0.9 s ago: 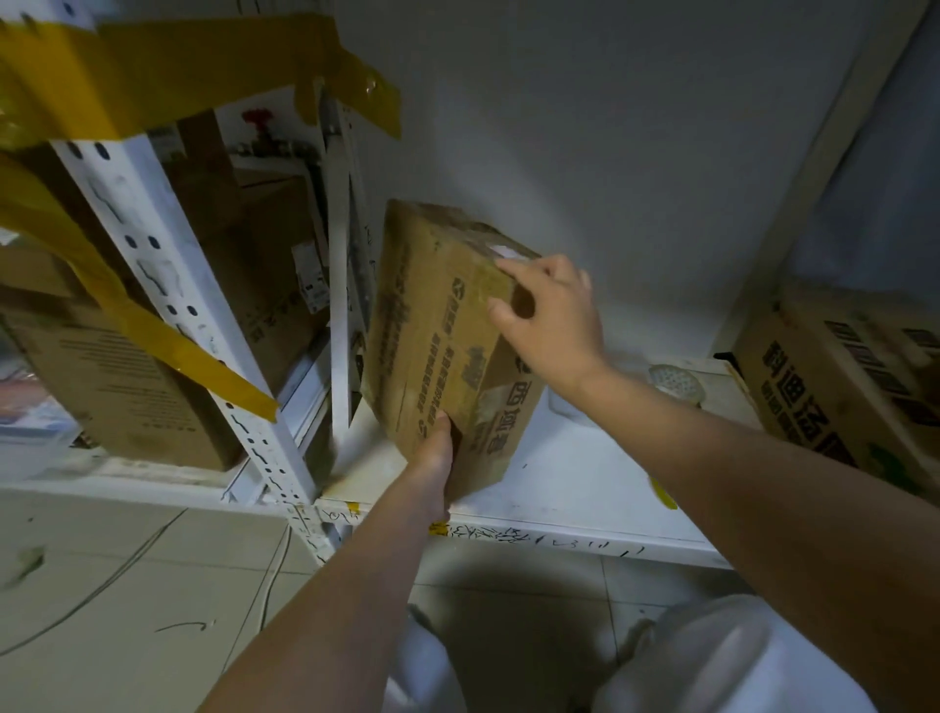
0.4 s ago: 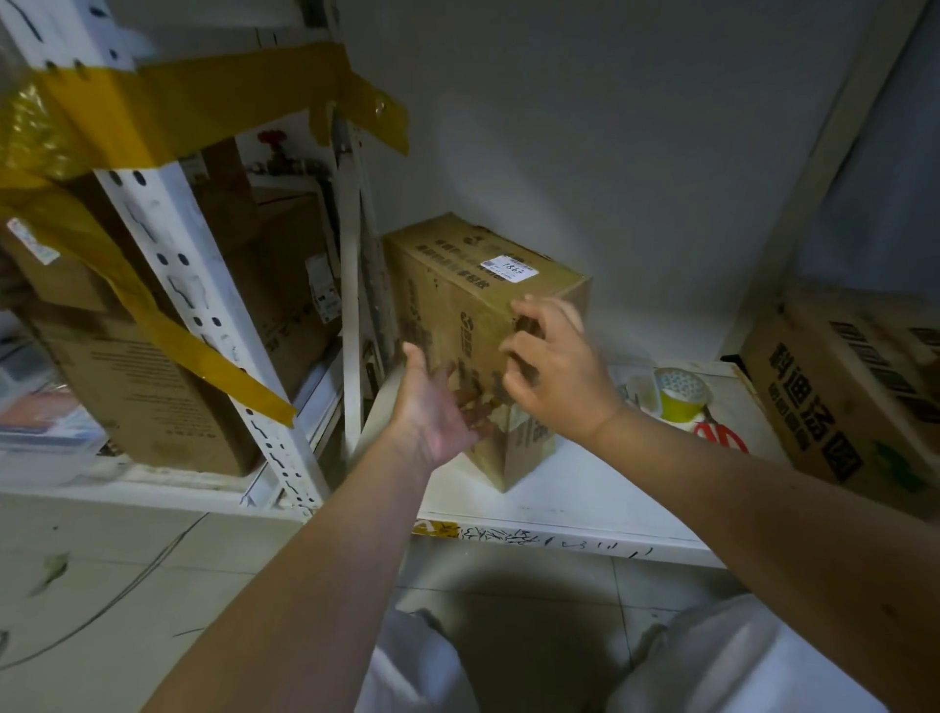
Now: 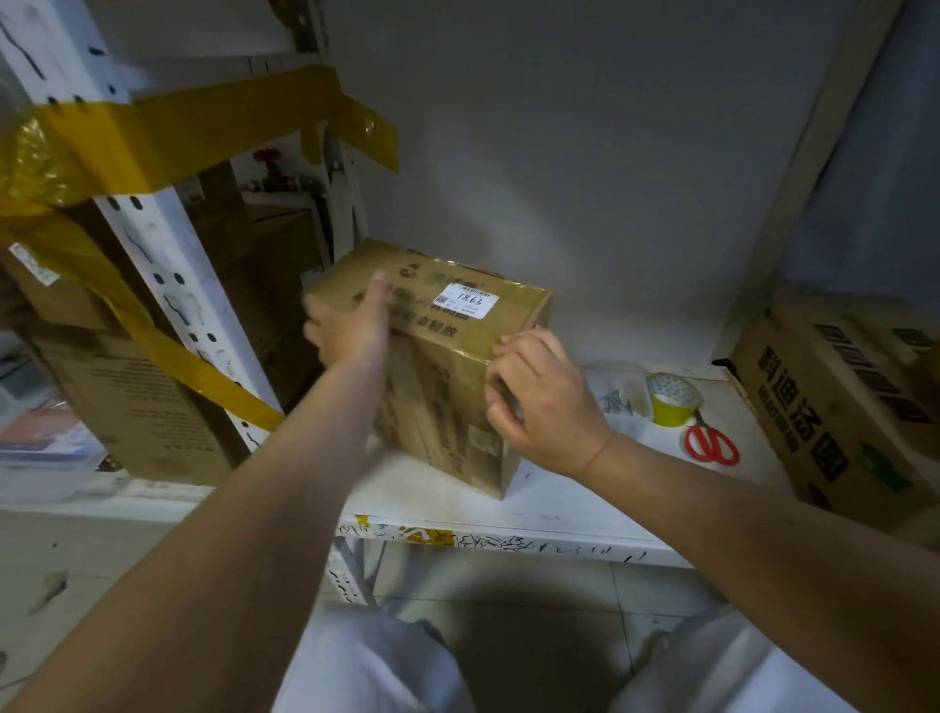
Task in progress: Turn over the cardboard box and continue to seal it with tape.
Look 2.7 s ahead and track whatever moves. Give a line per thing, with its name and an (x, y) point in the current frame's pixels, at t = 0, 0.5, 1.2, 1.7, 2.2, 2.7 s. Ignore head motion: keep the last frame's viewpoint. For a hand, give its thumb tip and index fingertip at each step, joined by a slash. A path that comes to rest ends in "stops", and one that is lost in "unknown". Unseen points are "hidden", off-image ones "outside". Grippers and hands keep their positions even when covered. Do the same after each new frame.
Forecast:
small brown cardboard box with white labels: (433, 360) (432, 360) (456, 415) (459, 429) (494, 397) (507, 393)
left hand: (377, 270)/(306, 294) (337, 311)/(305, 317) (376, 397)/(359, 435) (384, 451)/(352, 492) (444, 414)/(416, 406) (469, 414)/(437, 402)
right hand: (495, 380)/(496, 376) (514, 333)/(522, 319) (539, 455)/(554, 430) (539, 452)/(561, 457) (538, 440)/(549, 413) (553, 436)/(563, 414)

